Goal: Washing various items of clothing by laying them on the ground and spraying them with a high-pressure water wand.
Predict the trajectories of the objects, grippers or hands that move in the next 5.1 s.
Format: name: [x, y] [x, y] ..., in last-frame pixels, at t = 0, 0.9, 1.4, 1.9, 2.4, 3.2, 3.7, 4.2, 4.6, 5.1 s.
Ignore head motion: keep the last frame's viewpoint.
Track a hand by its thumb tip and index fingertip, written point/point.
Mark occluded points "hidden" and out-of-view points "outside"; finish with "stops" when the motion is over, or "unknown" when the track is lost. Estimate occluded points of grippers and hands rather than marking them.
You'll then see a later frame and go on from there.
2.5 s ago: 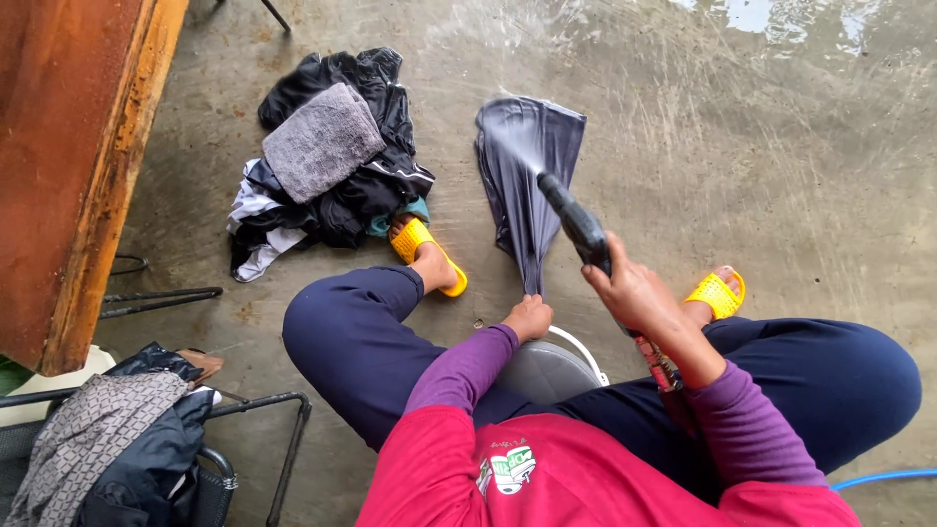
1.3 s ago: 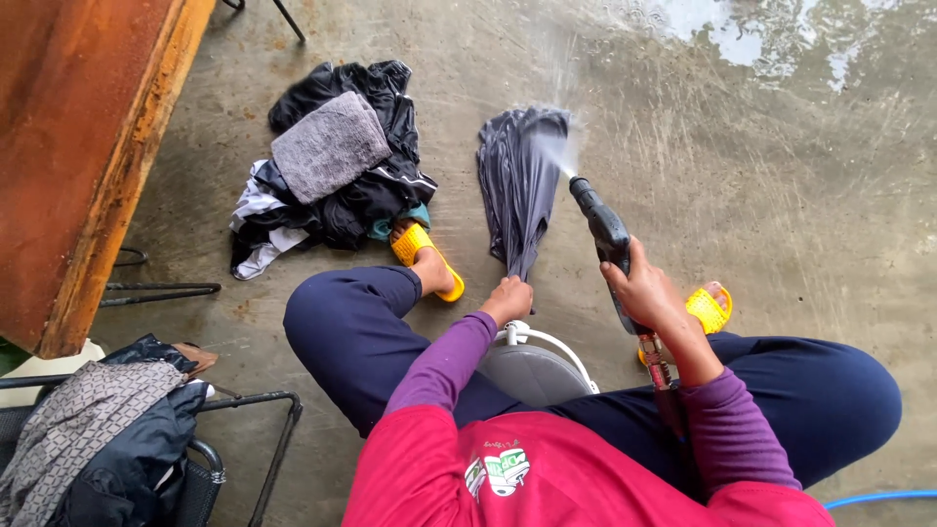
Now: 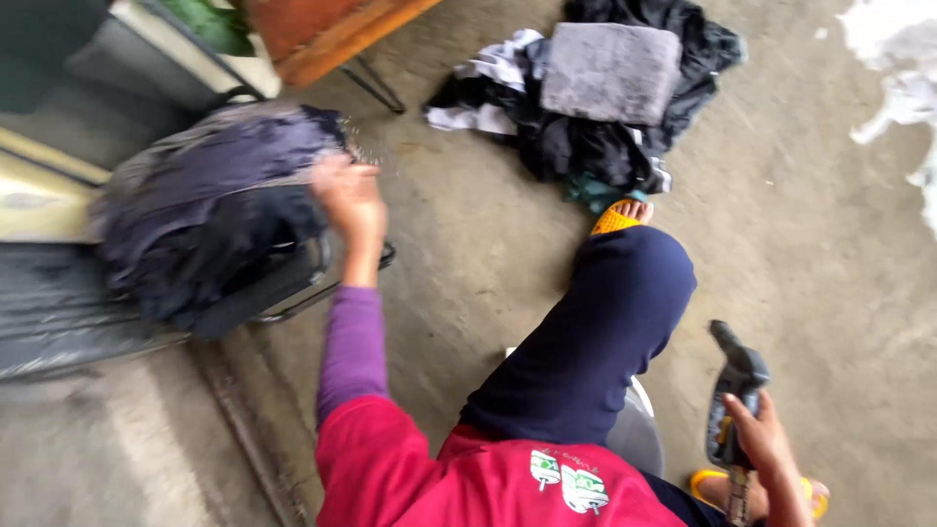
black pressure washer spray gun: [736, 392] [695, 454] [726, 441] stops
white and black T-shirt: [483, 88] [483, 88] [637, 92] [909, 213] outside [792, 354] [789, 451] outside outside outside
left hand: [369, 171]/[373, 167] [492, 66]/[517, 59] outside unknown
right hand: [727, 396]/[732, 391] [710, 416]/[734, 395] [808, 386]/[847, 348] outside outside outside [921, 462]/[929, 451] outside outside outside

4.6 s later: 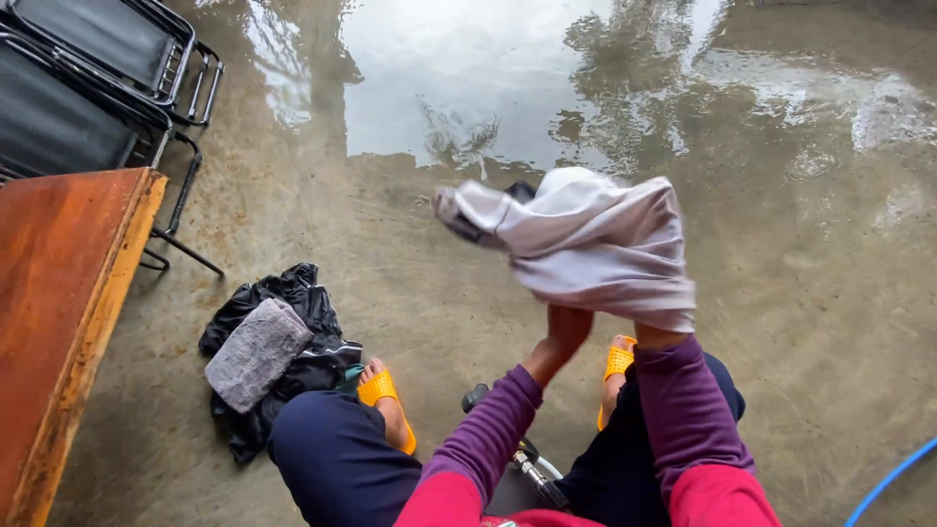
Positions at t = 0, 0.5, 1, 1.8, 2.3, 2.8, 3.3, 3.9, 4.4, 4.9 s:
white and black T-shirt: [586, 246] [586, 266] [548, 290] [529, 312] [474, 277] [451, 293] [453, 314] [460, 284] [415, 343] [424, 317]
left hand: [569, 272]/[562, 241] [475, 292]/[471, 260] [409, 305]/[422, 280] [413, 299]/[455, 298] [390, 311]/[384, 308] [309, 279]/[302, 268] [277, 302]/[291, 285] [368, 313]/[374, 304] [296, 300]/[287, 289] [261, 307]/[254, 298]
right hand: [626, 290]/[618, 280] [613, 330]/[607, 317] [606, 333]/[602, 319] [584, 268]/[582, 255] [587, 266]/[595, 231] [599, 283]/[597, 270] [641, 261]/[636, 262] [559, 313]/[546, 315] [559, 345]/[555, 344] [589, 308]/[574, 305]

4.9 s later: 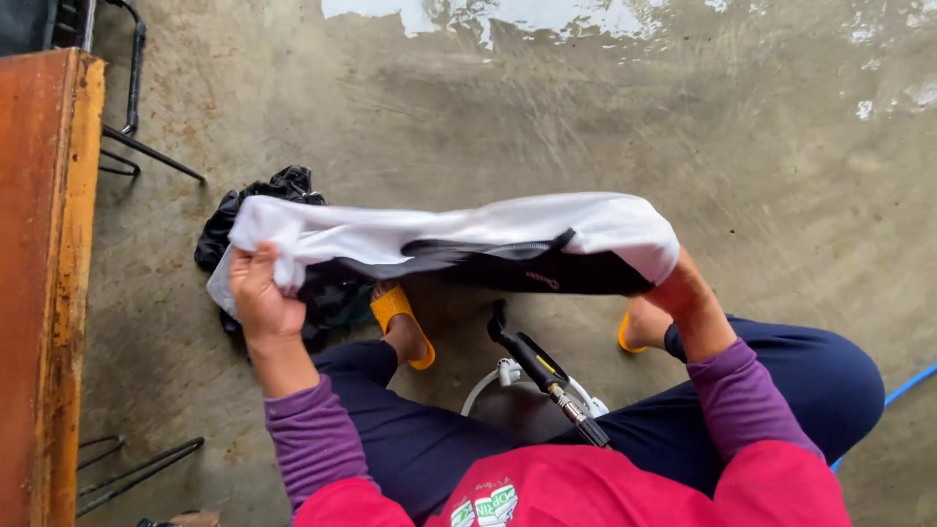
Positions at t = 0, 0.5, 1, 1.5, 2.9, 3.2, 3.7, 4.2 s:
black pressure washer spray gun: [531, 360] [531, 360] [531, 360] [531, 360] [704, 228] [639, 250] [551, 293] [550, 293]
white and black T-shirt: [461, 244] [503, 223] [524, 214] [492, 98] [491, 182] stops
left hand: [269, 238]/[259, 226] [270, 254]/[267, 249] [302, 164]/[296, 170] [168, 141]/[156, 145] [542, 276]/[543, 267] [555, 299]/[540, 281] [553, 315]/[542, 290] [556, 316]/[544, 301]
right hand: [653, 231]/[632, 225] [833, 198]/[827, 195] [906, 105]/[896, 92] unknown

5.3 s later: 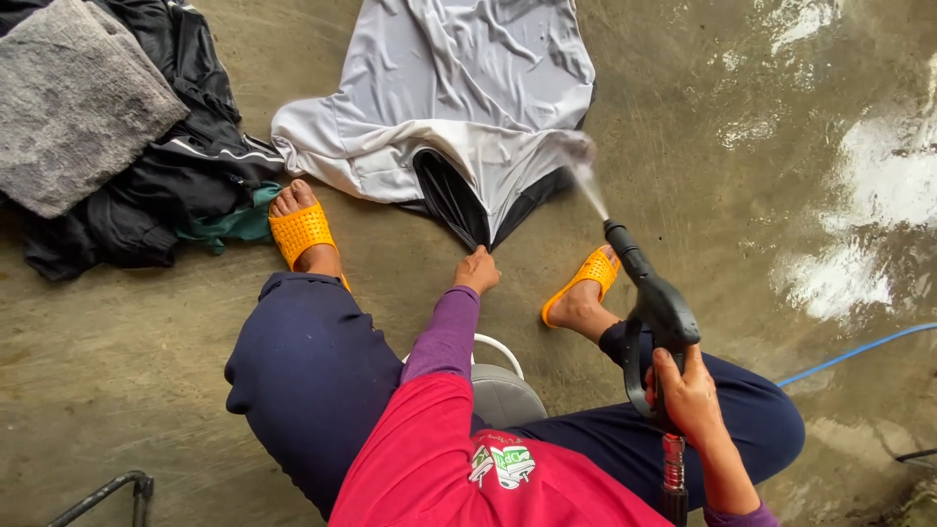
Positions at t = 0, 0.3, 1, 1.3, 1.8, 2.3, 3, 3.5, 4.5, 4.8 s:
black pressure washer spray gun: [660, 307] [668, 303] [609, 306] [612, 295] [598, 296] [588, 294] [612, 298] [609, 308] [562, 323] [586, 328]
left hand: [498, 270]/[484, 263] [498, 272]/[484, 264] [496, 271]/[481, 259] [493, 248]/[479, 236] [479, 239]/[485, 234] [495, 255]/[487, 256] [493, 253]/[490, 256] [485, 242]/[485, 250] [503, 315]/[493, 285] [499, 314]/[492, 287]
right hand: [657, 354]/[658, 356] [664, 349]/[665, 351] [615, 346]/[621, 343] [615, 339]/[624, 326] [609, 342]/[613, 324] [602, 344]/[608, 299] [619, 352]/[627, 320] [618, 358]/[624, 326] [574, 362]/[584, 319] [592, 368]/[607, 325]

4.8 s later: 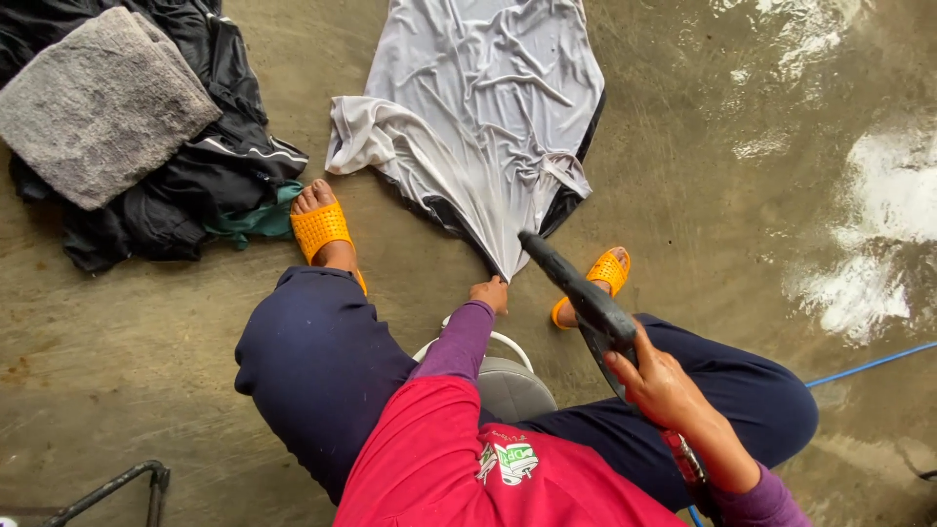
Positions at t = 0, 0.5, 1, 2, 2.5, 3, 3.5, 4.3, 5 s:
black pressure washer spray gun: [597, 312] [643, 313] [660, 280] [663, 290] [656, 288] [640, 282] [603, 310] [593, 295] [576, 330]
white and black T-shirt: [480, 117] [482, 120] [476, 124] [480, 119] [479, 119] [480, 118] [484, 137] stops
left hand: [510, 314]/[503, 288] [512, 283]/[511, 277] [507, 293]/[502, 286] [511, 283]/[504, 283] [511, 282]/[505, 282] [508, 281]/[504, 281] [533, 342]/[535, 311] [482, 271]/[486, 271] [501, 294]/[500, 291]
right hand: [604, 354]/[618, 314] [642, 349]/[655, 338] [657, 308]/[666, 312] [657, 320]/[669, 326] [652, 322]/[668, 330] [640, 317]/[655, 332] [612, 339]/[627, 322] [598, 335]/[616, 299] [592, 368]/[599, 330]

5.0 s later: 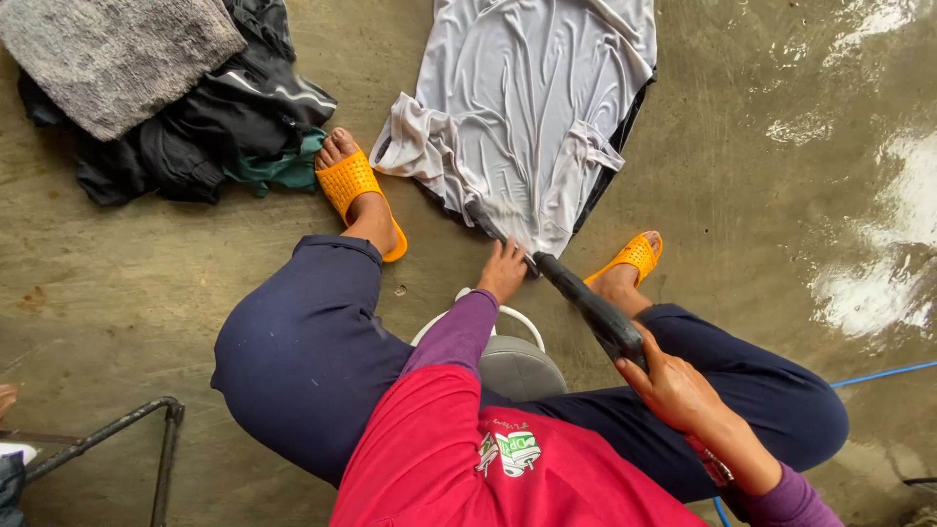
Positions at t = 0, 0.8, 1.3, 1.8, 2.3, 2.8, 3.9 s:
black pressure washer spray gun: [606, 322] [611, 305] [612, 269] [555, 311] [557, 337] [543, 322] [592, 264]
left hand: [524, 270]/[523, 266] [525, 264]/[521, 252] [497, 262]/[486, 247] [496, 285]/[494, 278] [496, 282]/[493, 275] [502, 290]/[496, 268] [510, 283]/[497, 275]
right hand: [619, 365]/[630, 324] [615, 345]/[633, 312] [612, 320]/[630, 291] [567, 346]/[574, 304] [571, 375]/[578, 330] [557, 357]/[564, 313] [582, 312]/[602, 285]

